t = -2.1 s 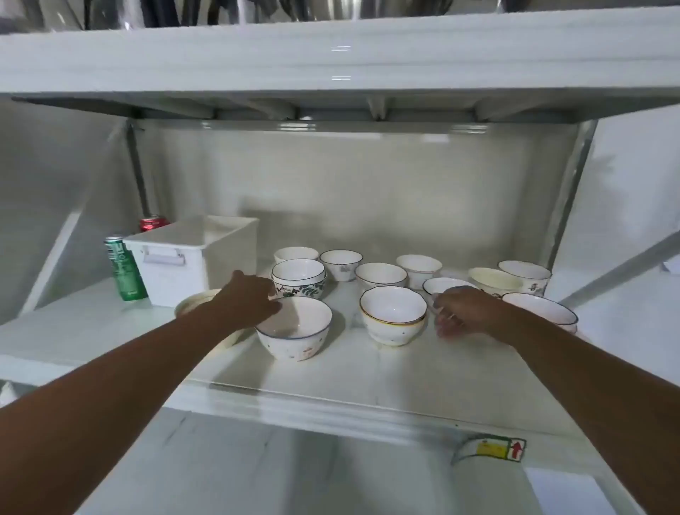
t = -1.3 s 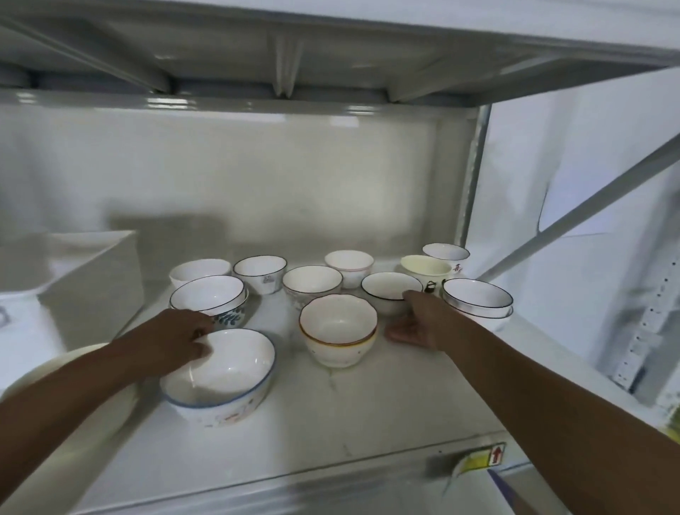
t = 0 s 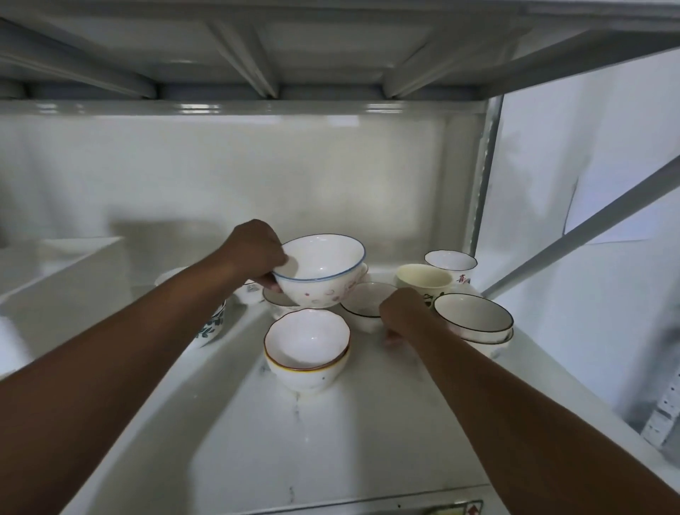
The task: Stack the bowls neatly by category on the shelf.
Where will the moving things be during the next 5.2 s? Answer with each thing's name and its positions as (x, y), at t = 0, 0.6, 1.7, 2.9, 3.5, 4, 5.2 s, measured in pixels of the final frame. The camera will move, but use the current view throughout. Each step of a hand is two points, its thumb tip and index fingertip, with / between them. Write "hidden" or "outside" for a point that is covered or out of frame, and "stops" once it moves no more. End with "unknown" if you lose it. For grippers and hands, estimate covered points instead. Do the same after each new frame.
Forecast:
blue-rimmed floral bowl: (319, 270) (377, 287) (371, 329) stops
black-rimmed white bowl: (367, 305) (403, 223) (367, 298) (362, 302) stops
brown-rimmed bowl with pink pattern: (279, 303) (279, 303) hidden (295, 293) (284, 294) (285, 254) (298, 279)
pink-rimmed cartoon bowl: (361, 271) (361, 271) (361, 271) (361, 271) (336, 275) (305, 296) (302, 306)
left hand: (276, 259)/(281, 264) (331, 272)/(334, 276) (329, 300)/(331, 302) (275, 300)/(279, 315) (261, 304)/(269, 316) (258, 263)/(270, 278) (273, 281)/(277, 296)
right hand: (369, 315)/(376, 316) (441, 227)/(431, 235) (396, 281)/(384, 286) (372, 262)/(380, 276) (360, 281)/(363, 281) (324, 268)/(333, 284) (335, 272)/(337, 272)

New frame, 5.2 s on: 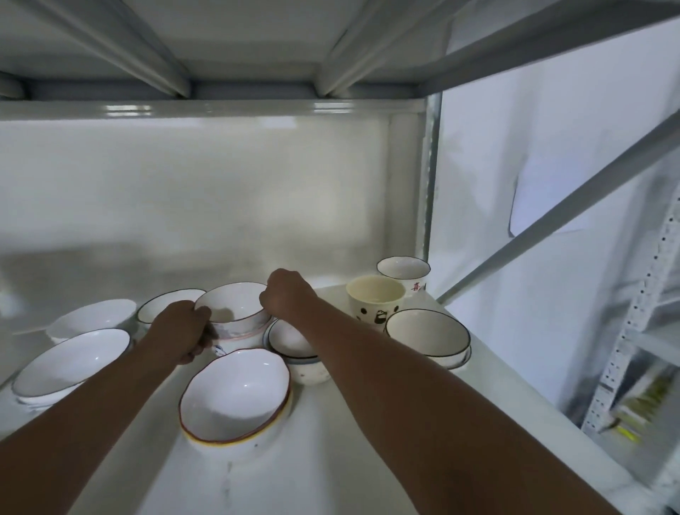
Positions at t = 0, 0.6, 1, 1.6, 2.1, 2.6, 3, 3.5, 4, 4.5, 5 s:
dark-rimmed bowl with red motif: (404, 273) (404, 273) (404, 273) (400, 270) (387, 246) (378, 283) (366, 284) stops
plain white ribbed bowl: (92, 319) (92, 319) (92, 319) (92, 319) (92, 319) (92, 319) (92, 319) (92, 319) (92, 320) (99, 276) (161, 294)
left hand: (200, 315)/(207, 333) (202, 309)/(208, 332) (197, 298)/(198, 321) (203, 311)/(206, 321) (205, 306)/(212, 327) (206, 330)/(211, 338) (130, 366)/(150, 362) (26, 320)/(18, 331) (65, 337)/(60, 343) (62, 287)/(73, 302) (127, 294)/(122, 307)
right hand: (276, 296)/(276, 297) (269, 292)/(277, 304) (332, 267)/(333, 275) (416, 280)/(416, 289) (410, 255)/(404, 262) (406, 287)/(407, 295) (373, 251)/(397, 266) (168, 285)/(188, 281) (182, 308)/(203, 290) (179, 268)/(191, 277) (191, 292)/(199, 296)

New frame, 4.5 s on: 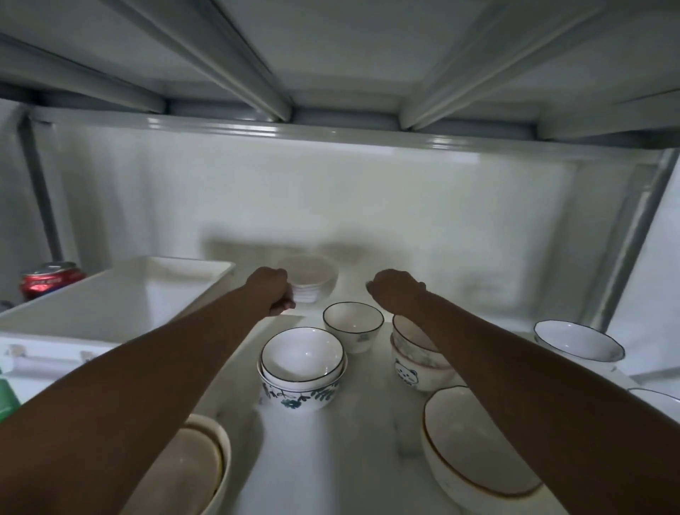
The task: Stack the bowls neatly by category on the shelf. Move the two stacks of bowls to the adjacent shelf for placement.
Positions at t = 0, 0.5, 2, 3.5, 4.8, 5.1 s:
plain white ribbed bowl: (308, 277) (351, 304) (355, 312) stops
stack of cream bowls: (186, 473) (186, 473) (186, 473) (157, 502) (224, 486) (221, 479)
stack of orange-rimmed bowls: (478, 451) (478, 451) (478, 451) (488, 457) (432, 452) (430, 449)
left hand: (279, 281)/(290, 297) (320, 298)/(322, 310) (294, 361)/(297, 335) (131, 507)/(141, 476) outside/(203, 422) outside/(200, 420)
right hand: (370, 283)/(374, 293) (375, 308)/(385, 315) (443, 316)/(442, 310) (510, 512)/(494, 456) outside/(423, 413) outside/(423, 421)

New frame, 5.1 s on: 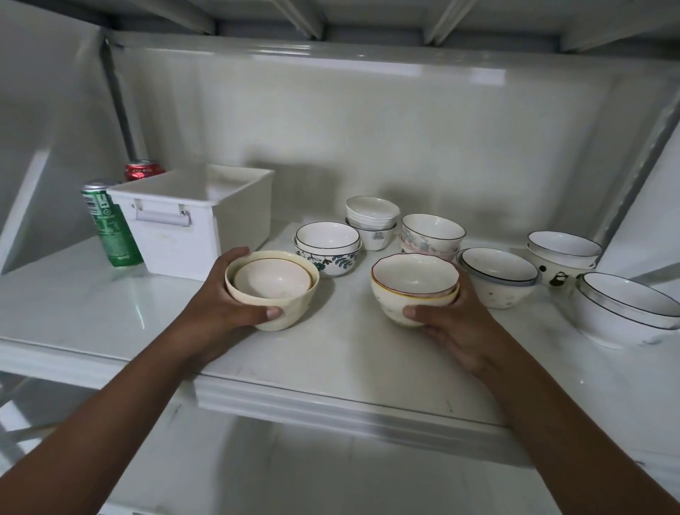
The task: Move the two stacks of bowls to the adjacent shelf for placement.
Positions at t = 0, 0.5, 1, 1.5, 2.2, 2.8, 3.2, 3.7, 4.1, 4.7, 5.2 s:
stack of cream bowls: (272, 288) (330, 273) (504, 309) outside hidden hidden hidden hidden outside outside outside
stack of orange-rimmed bowls: (414, 287) (468, 280) outside outside hidden hidden hidden hidden hidden outside outside
left hand: (278, 322)/(258, 252) (330, 306)/(317, 233) (512, 364)/(498, 258) outside unknown
right hand: (403, 321)/(411, 267) (441, 327)/(469, 258) outside unknown

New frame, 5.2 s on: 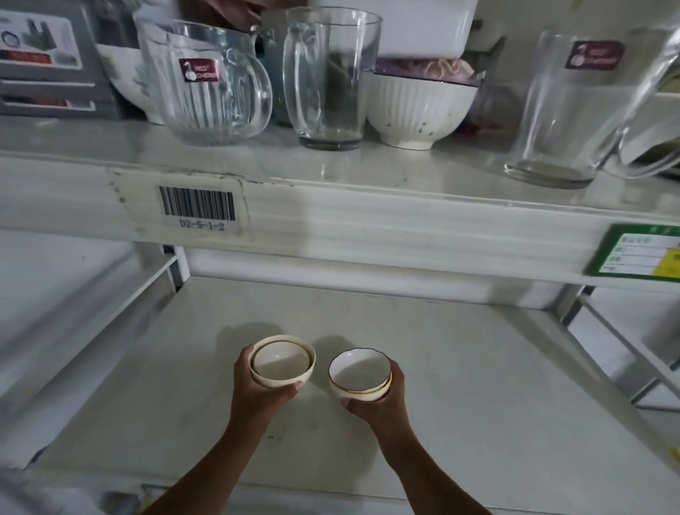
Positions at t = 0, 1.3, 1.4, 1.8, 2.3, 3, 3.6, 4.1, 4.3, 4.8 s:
stack of cream bowls: (282, 363) (288, 361) (290, 360) (293, 355) (285, 353) (285, 353) hidden hidden hidden hidden
stack of orange-rimmed bowls: (360, 375) (356, 363) (356, 362) (357, 361) (358, 362) hidden hidden hidden hidden hidden
left hand: (301, 387)/(269, 347) (306, 383)/(278, 342) (307, 383)/(279, 342) (303, 382)/(270, 338) (198, 372)/(189, 346) outside unknown
right hand: (340, 404)/(370, 361) (342, 402)/(364, 351) (344, 402)/(362, 350) (340, 398)/(384, 345) (295, 329)/(301, 310) outside unknown

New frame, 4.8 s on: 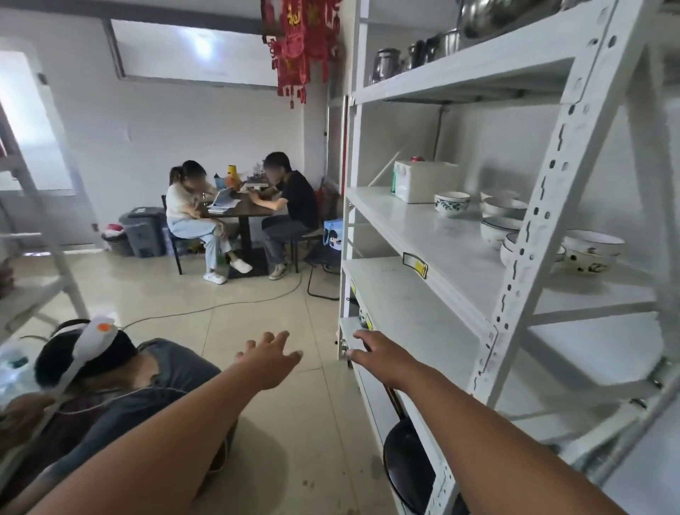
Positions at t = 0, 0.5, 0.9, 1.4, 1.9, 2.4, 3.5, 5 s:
blue-rimmed floral bowl: (497, 236) (497, 236) (497, 236) (497, 236) (497, 236) (497, 236) (494, 234) (463, 218)
black-rimmed white bowl: (503, 223) (503, 223) (503, 223) (503, 223) (503, 223) (503, 223) (501, 221) (470, 203)
left hand: (300, 350)/(287, 330) (296, 304)/(285, 291) (305, 257)/(295, 250) (325, 225)/(320, 219) (399, 200)/(398, 193) (433, 202)/(438, 197) (442, 204)/(449, 192) (433, 196)/(451, 188)
right hand: (347, 347)/(352, 332) (328, 292)/(334, 282) (329, 251)/(333, 247) (333, 221)/(338, 216) (407, 194)/(421, 188) (477, 223)/(532, 211) (478, 231)/(532, 221) (450, 219)/(486, 203)

